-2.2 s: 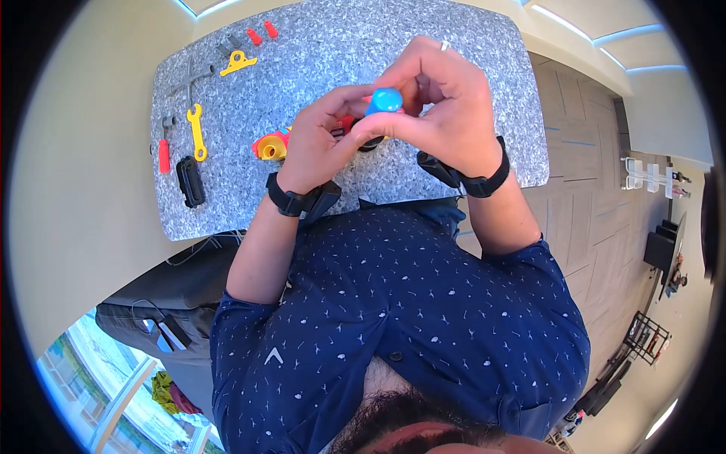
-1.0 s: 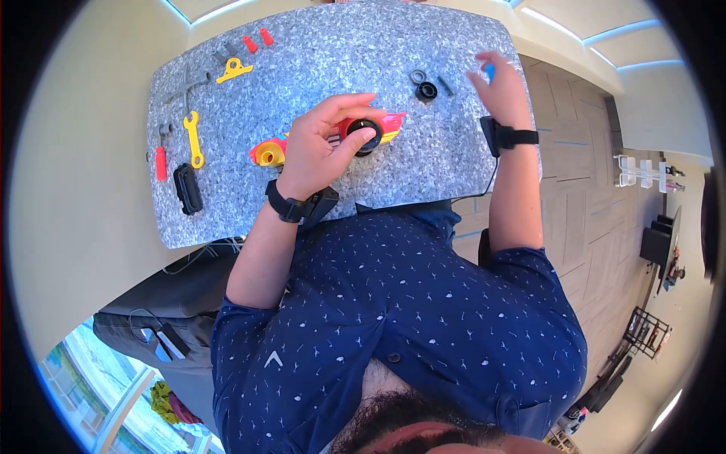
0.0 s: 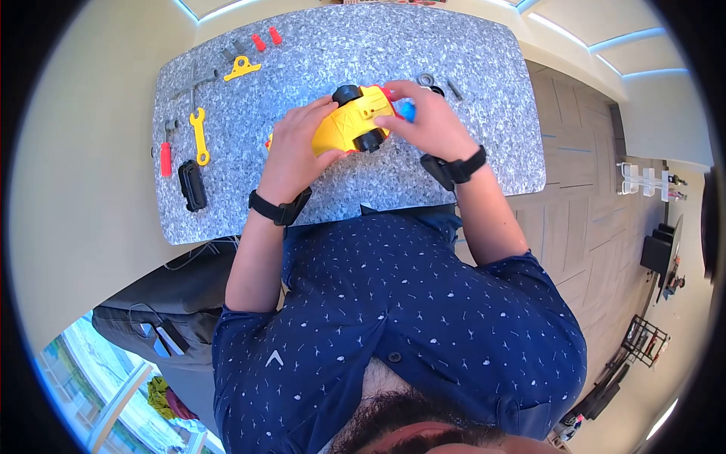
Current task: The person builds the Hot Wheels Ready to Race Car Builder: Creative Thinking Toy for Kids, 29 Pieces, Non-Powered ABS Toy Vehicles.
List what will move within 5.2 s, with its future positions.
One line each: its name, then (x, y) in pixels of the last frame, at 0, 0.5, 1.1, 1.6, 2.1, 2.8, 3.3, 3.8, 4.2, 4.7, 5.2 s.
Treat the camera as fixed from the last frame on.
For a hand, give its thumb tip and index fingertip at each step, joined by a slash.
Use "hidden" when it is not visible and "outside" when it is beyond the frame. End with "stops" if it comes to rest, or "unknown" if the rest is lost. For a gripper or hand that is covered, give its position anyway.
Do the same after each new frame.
red and yellow toy race car: (339, 124) (330, 135) (336, 135) (355, 125) (340, 132) (334, 132) (333, 130) (339, 131) stops
blue-handled screwdriver: (405, 111) (403, 112) (448, 100) (411, 163) (389, 161) (425, 81) (448, 103) (352, 164) (326, 171) (333, 172) (329, 181)
black toy wheel: (437, 92) (437, 92) (436, 95) (365, 154) (312, 172) (297, 173) (299, 172) (306, 176) (308, 181) (304, 180) (300, 184)
gray plastic ring: (425, 79) (425, 79) (425, 79) (425, 79) (425, 79) (422, 91) (419, 101) (320, 174) (304, 182) stops
left hand: (339, 153)/(333, 105) (299, 165)/(269, 140) (312, 163)/(290, 138) (336, 164)/(327, 131) (325, 168)/(311, 139) (319, 166)/(304, 137) (329, 175)/(306, 138) (321, 173)/(317, 139) (331, 180)/(320, 141) (330, 180)/(315, 139) (325, 180)/(314, 139)
right hand: (384, 116)/(390, 91) (378, 119)/(387, 91) (432, 105)/(434, 82) (377, 177)/(369, 140) (355, 164)/(355, 135) (414, 93)/(419, 75) (418, 100)/(418, 88) (334, 164)/(319, 154) (313, 171)/(297, 163) (320, 176)/(305, 168) (315, 185)/(300, 177)

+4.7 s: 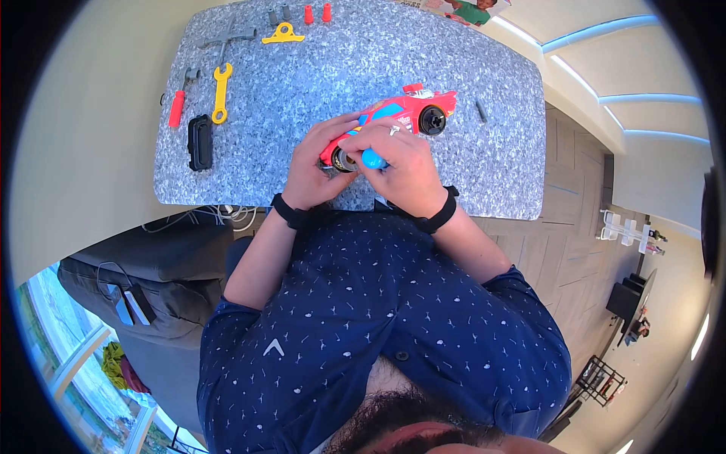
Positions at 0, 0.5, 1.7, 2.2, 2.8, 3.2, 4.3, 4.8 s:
red and yellow toy race car: (383, 123) (382, 124) (381, 119) (380, 123) (372, 116) (364, 111) (359, 110) (357, 111)
blue-handled screwdriver: (374, 159) (367, 167) (375, 169) (489, 131) (491, 115) (397, 183) (409, 173) (410, 181)
gray plastic screw: (480, 110) (480, 110) (480, 110) (453, 119) (406, 135) (351, 158) (351, 158) (363, 166)
left hand: (360, 167)/(356, 123) (356, 166)/(355, 123) (357, 161)/(352, 119) (358, 155)/(352, 121) (348, 150)/(343, 117) (348, 150)/(339, 116) (347, 151)/(340, 119) (345, 153)/(349, 129)
right hand: (357, 160)/(348, 148) (350, 168)/(340, 156) (347, 169)/(347, 144) (457, 116)/(469, 101) (479, 117)/(483, 106) (383, 171)/(367, 156) (403, 191)/(413, 161) (411, 178)/(418, 163)

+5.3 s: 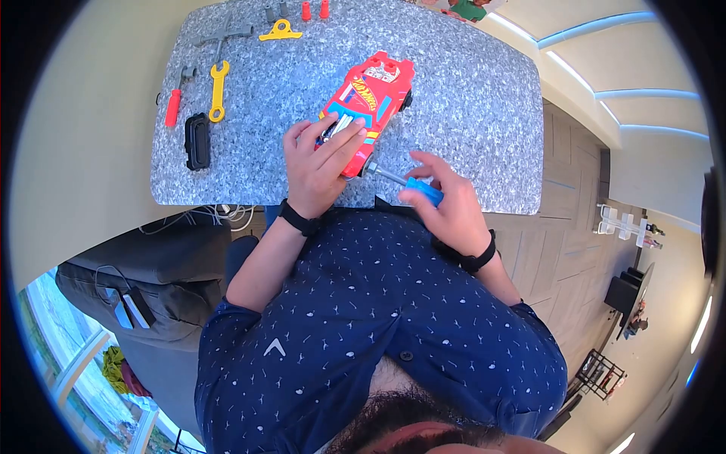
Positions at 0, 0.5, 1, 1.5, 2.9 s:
red and yellow toy race car: (362, 110) (363, 111) (365, 112) (366, 112) (403, 91)
blue-handled screwdriver: (412, 184) (410, 189) (409, 191) (408, 185) (479, 124)
black toy wheel: (365, 167) (367, 167) (366, 168) (365, 168) (354, 113)
left hand: (349, 154)/(360, 133) (348, 156)/(363, 134) (347, 157)/(364, 134) (346, 157)/(364, 134) (340, 112)/(337, 85)
right hand: (405, 192)/(415, 158) (404, 197)/(412, 163) (405, 192)/(409, 171) (400, 193)/(400, 179) (465, 111)/(465, 104)

